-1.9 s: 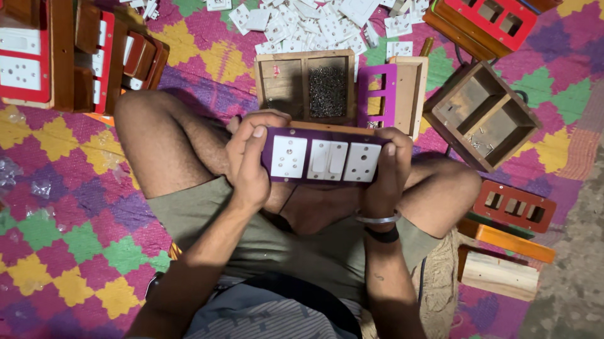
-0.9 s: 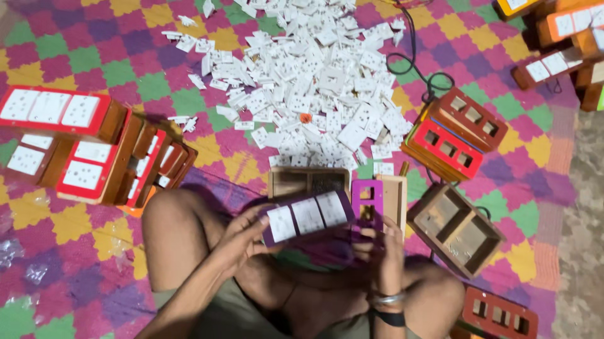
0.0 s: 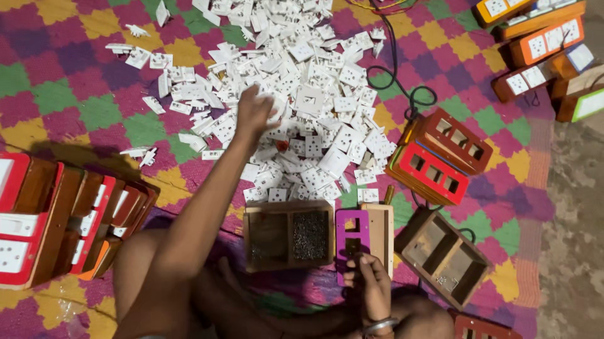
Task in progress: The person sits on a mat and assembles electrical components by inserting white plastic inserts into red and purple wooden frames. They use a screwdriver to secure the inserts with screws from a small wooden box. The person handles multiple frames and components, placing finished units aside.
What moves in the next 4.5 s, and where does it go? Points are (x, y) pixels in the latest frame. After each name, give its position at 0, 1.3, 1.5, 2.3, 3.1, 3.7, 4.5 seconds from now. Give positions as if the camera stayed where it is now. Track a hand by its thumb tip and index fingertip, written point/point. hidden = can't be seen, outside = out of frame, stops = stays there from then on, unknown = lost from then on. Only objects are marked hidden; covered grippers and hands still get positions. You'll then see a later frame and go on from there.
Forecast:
magenta three-slot faceplate: (352, 243) (356, 248) (352, 246) (372, 237) (375, 235) (331, 274) (329, 284)
light wooden box base: (379, 235) (380, 233) (376, 229) (387, 234) (361, 240) (342, 274) (346, 272)
left hand: (272, 94)/(257, 81) (317, 309)/(315, 290) (320, 311)/(319, 293) (313, 279)/(311, 260) (331, 285)/(330, 270) (326, 281)/(328, 248) (343, 320)/(315, 253)
right hand: (364, 260)/(358, 256) (362, 267)/(382, 252) (361, 261)/(371, 251) (378, 256)/(384, 248) (354, 266)/(383, 253) (344, 270)/(357, 242) (346, 275)/(336, 253)

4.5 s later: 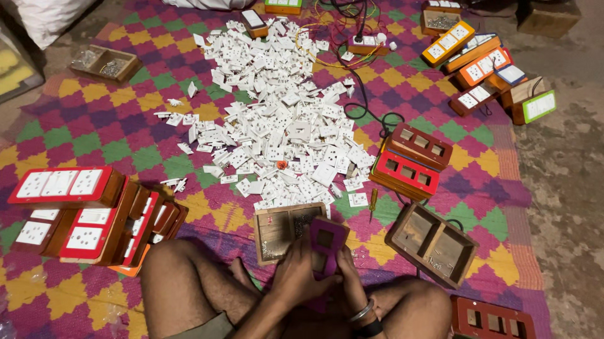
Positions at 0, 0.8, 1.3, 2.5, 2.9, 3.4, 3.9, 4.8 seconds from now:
magenta three-slot faceplate: (324, 256) (326, 249) (284, 231) (227, 213) (223, 210) (312, 270) (308, 253) (259, 211)
light wooden box base: (338, 247) (342, 238) (296, 217) (237, 220) (225, 220) stops
left hand: (337, 282)/(309, 228) (334, 280)/(303, 234) (290, 259)/(263, 219) (225, 242)/(214, 205) (223, 237)/(211, 199) (295, 290)/(298, 245) (279, 240)/(297, 238) (234, 220)/(249, 211)
right hand: (339, 251)/(330, 238) (340, 251)/(337, 235) (341, 253)/(339, 242) (330, 259)/(331, 253) (328, 260)/(329, 254) (331, 255)/(327, 253) (336, 239)/(331, 238) (298, 167)/(305, 161)

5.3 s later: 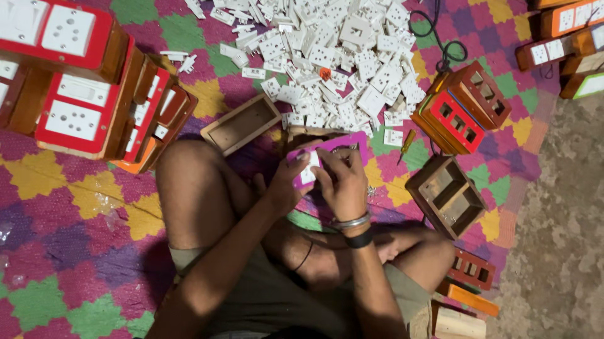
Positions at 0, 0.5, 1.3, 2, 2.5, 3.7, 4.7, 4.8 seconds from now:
magenta three-slot faceplate: (327, 158) (319, 145) (323, 150) (333, 157) (333, 156) (337, 162) (344, 167) (343, 170)
white socket insert: (309, 168) (302, 156) (305, 160) (314, 164) (314, 164) (318, 166) (321, 176) (320, 180)
left hand: (304, 155)/(316, 148) (306, 150)/(306, 137) (304, 145)/(311, 135) (314, 152)/(323, 150) (309, 148)/(321, 148) (310, 156)/(324, 154) (322, 163)/(336, 157) (321, 166)/(334, 160)
right hand: (318, 169)/(324, 153) (335, 169)/(341, 167) (343, 164)/(346, 162) (321, 182)/(319, 176) (318, 178)/(323, 188) (327, 183)/(323, 173) (332, 172)/(332, 168) (330, 169)/(332, 174)

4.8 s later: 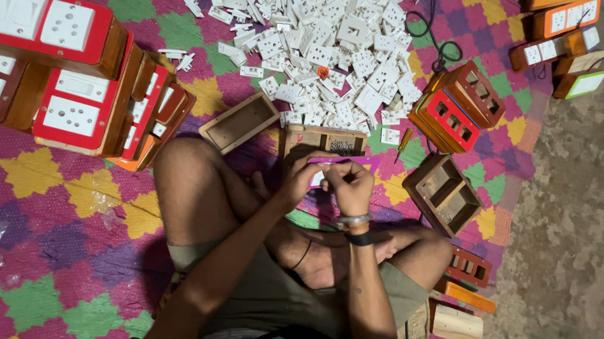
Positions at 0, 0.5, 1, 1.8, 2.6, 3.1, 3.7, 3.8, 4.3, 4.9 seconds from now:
magenta three-slot faceplate: (342, 167) (343, 158) (359, 147) (297, 105) (292, 108) (290, 109) (292, 110) (293, 112) (300, 114) (321, 125)
white socket insert: (318, 177) (326, 166) (338, 154) (285, 125) (281, 126) (279, 126) (280, 127) (281, 128) (288, 130) (306, 141)
left hand: (320, 163)/(332, 158) (310, 157)/(316, 138) (318, 168)/(333, 154) (280, 135)/(278, 121) unknown
right hand: (328, 167)/(330, 172) (360, 161)/(351, 168) (379, 143)/(365, 148) (284, 169)/(288, 166) (305, 156)/(306, 153) (290, 167)/(292, 157) (291, 172)/(291, 163) (293, 172)/(291, 164) (307, 161)/(307, 158) (333, 152)/(332, 151)

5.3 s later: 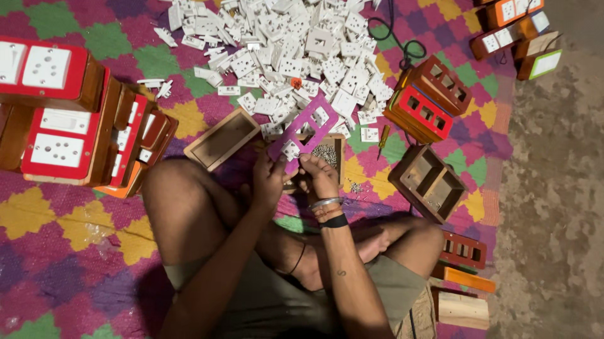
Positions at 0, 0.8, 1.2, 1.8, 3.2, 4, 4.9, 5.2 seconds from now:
magenta three-slot faceplate: (304, 131) (299, 132) (300, 135) (299, 135) (288, 131) (300, 133) stops
white socket insert: (291, 151) (286, 150) (287, 152) (286, 152) (277, 151) (287, 153) stops
left hand: (285, 154)/(282, 139) (282, 158)/(276, 142) (281, 160)/(278, 147) (282, 158)/(279, 150) (273, 158)/(270, 150) (282, 161)/(280, 152) stops
right hand: (305, 159)/(302, 158) (299, 158)/(302, 158) (299, 158)/(302, 157) (298, 160)/(300, 155) (286, 177)/(290, 161) (295, 164)/(299, 158) stops

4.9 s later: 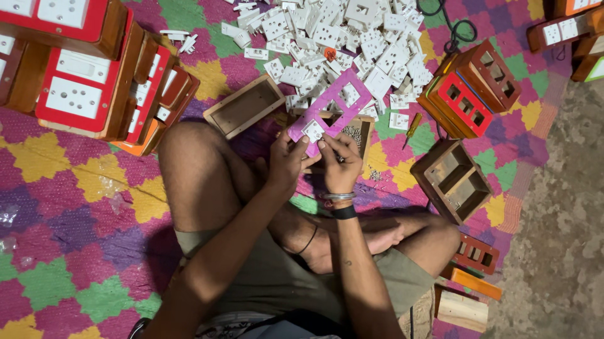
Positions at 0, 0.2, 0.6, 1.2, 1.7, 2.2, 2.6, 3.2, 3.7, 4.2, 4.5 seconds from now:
magenta three-slot faceplate: (330, 112) (331, 113) (333, 114) (330, 114) (329, 115) (334, 117) (334, 118) (325, 114) (343, 129) stops
white socket insert: (313, 131) (314, 132) (315, 132) (313, 133) (312, 133) (317, 136) (317, 137) (309, 131) (323, 146) stops
left hand: (306, 139)/(306, 128) (307, 139)/(306, 129) (307, 139)/(308, 128) (306, 139)/(305, 130) (306, 140)/(306, 131) (309, 141)/(310, 131) (309, 143)/(310, 133) (303, 136)/(304, 123) (318, 148)/(319, 132) stops
right hand: (321, 146)/(327, 135) (320, 145)/(327, 136) (321, 145)/(328, 137) (313, 152)/(324, 139) (317, 147)/(329, 139) (325, 149)/(330, 139) (323, 147)/(328, 143) (340, 144)/(344, 138) (334, 142)/(332, 138) stops

